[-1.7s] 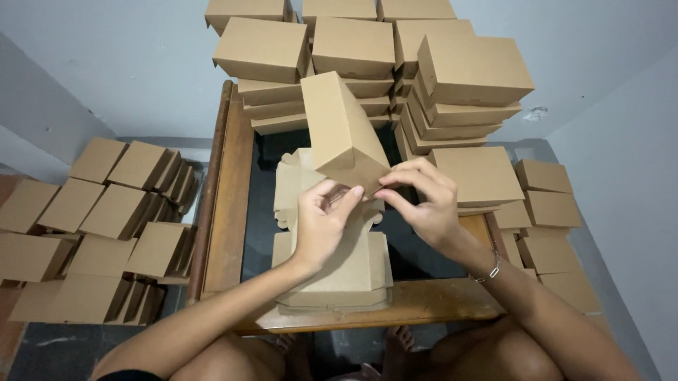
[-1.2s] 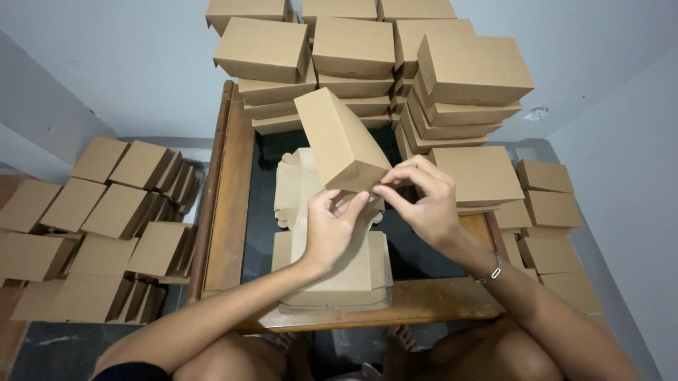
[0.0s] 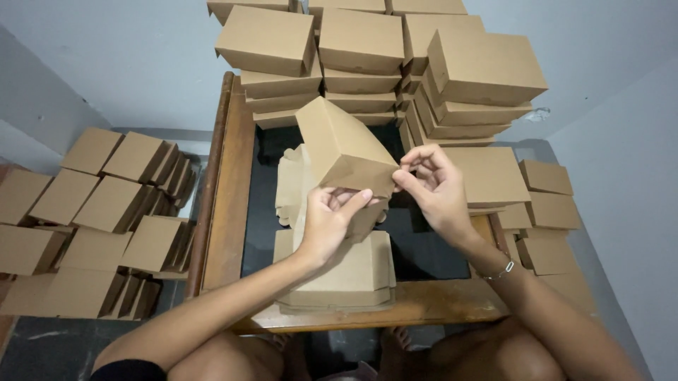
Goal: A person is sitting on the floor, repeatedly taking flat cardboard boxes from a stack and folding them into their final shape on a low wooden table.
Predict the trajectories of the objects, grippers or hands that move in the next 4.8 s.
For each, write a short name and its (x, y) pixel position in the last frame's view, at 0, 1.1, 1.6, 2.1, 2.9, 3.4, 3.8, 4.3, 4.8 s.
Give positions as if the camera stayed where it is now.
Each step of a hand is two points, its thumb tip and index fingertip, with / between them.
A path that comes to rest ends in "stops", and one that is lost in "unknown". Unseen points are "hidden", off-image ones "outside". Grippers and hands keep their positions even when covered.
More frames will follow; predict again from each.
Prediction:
partly folded brown cardboard box: (345, 161) (340, 182) (343, 170) (336, 191) (331, 183) (327, 184) (328, 196) (317, 188) (315, 189)
left hand: (374, 191)/(372, 175) (374, 187)/(367, 175) (375, 225)/(359, 195) (348, 223)/(361, 217) (359, 194)/(357, 168) (364, 200)/(360, 177) (357, 194)/(360, 182) (358, 182)/(358, 181) (374, 212)/(372, 234)
right hand: (395, 172)/(404, 162) (385, 179)/(390, 198) (377, 215)/(389, 190) (379, 198)/(375, 159) (363, 212)/(363, 161) (364, 207)/(363, 158) (364, 210)/(357, 169) (372, 189)/(376, 201) (368, 183)/(370, 201)

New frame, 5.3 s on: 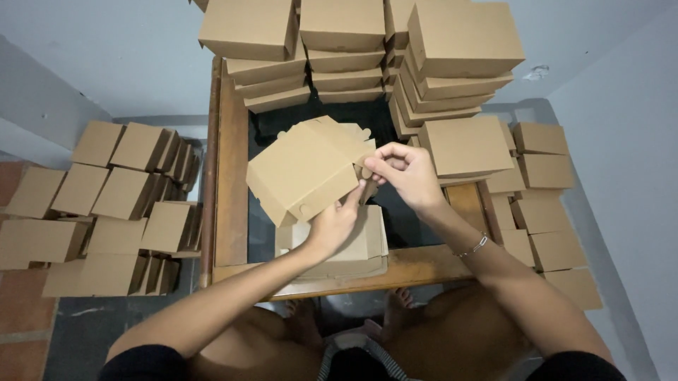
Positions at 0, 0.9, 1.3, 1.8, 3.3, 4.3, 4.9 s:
partly folded brown cardboard box: (307, 171) (325, 174) (328, 173) (329, 176) (322, 174) (324, 160) (324, 157)
left hand: (366, 184)/(360, 170) (357, 176)/(356, 164) (363, 174)/(362, 167) (362, 177)/(358, 166) (360, 191)/(354, 165) (359, 189)/(355, 186) (372, 194)/(357, 181)
right hand: (363, 159)/(367, 160) (361, 169)/(366, 162) (363, 164)/(370, 160) (361, 165)/(377, 147) (371, 175)/(374, 163) (372, 182)/(369, 159) (373, 179)/(368, 153)

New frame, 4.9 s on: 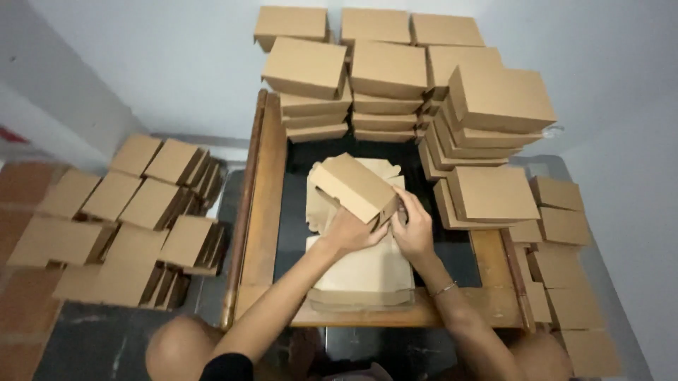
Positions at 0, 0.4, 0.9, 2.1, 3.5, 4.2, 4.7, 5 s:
partly folded brown cardboard box: (355, 187) (351, 185) (350, 183) (341, 184) (344, 199) (346, 192) (325, 189) (347, 184)
left hand: (399, 224)/(383, 212) (395, 227)/(368, 215) (379, 204)/(376, 201) (374, 196)/(377, 196) (405, 221)/(397, 193) (394, 208)/(395, 193) (376, 199)/(381, 202) (376, 210)/(377, 207)
right hand: (397, 212)/(394, 187) (393, 210)/(389, 194) (396, 193)/(394, 186) (385, 194)/(388, 187) (398, 194)/(400, 188) (387, 198)/(390, 192) (384, 199)/(386, 191) (389, 194)/(394, 196)

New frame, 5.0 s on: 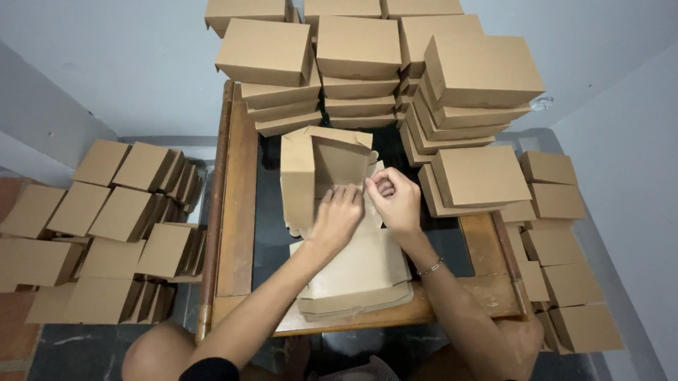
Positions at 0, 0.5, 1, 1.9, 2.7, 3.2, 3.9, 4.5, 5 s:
partly folded brown cardboard box: (323, 175) (324, 192) (326, 197) (324, 194) (319, 187) (317, 169) (321, 173) (311, 181) (311, 183)
left hand: (356, 200)/(357, 196) (358, 213)/(360, 203) (355, 221)/(359, 206) (355, 218)/(358, 205) (362, 185)/(363, 181) (353, 171)/(357, 174) (372, 183)/(359, 162) (357, 173)/(357, 166) (358, 172)/(360, 167)
right hand: (368, 182)/(374, 183) (367, 200)/(370, 209) (370, 211)/(362, 202) (366, 203)/(360, 198) (374, 176)/(368, 170) (360, 190)/(368, 174) (373, 163)/(368, 155) (358, 165)/(355, 160) (361, 160)/(357, 160)

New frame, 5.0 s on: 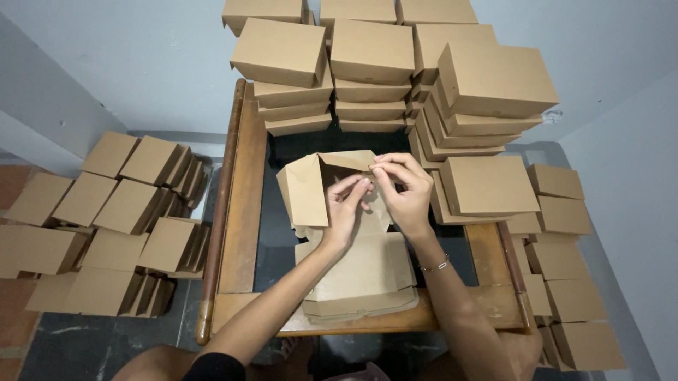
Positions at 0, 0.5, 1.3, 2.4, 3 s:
partly folded brown cardboard box: (323, 187) (324, 180) (334, 178) (326, 189) (325, 210)
left hand: (370, 178)/(372, 174) (369, 180)/(367, 171) (364, 190)/(372, 167) (416, 248)/(430, 220) (332, 163)/(332, 172)
right hand: (375, 167)/(372, 167) (371, 170)/(370, 168) (388, 164)/(385, 162) (373, 164)/(371, 162) (347, 178)/(342, 176)

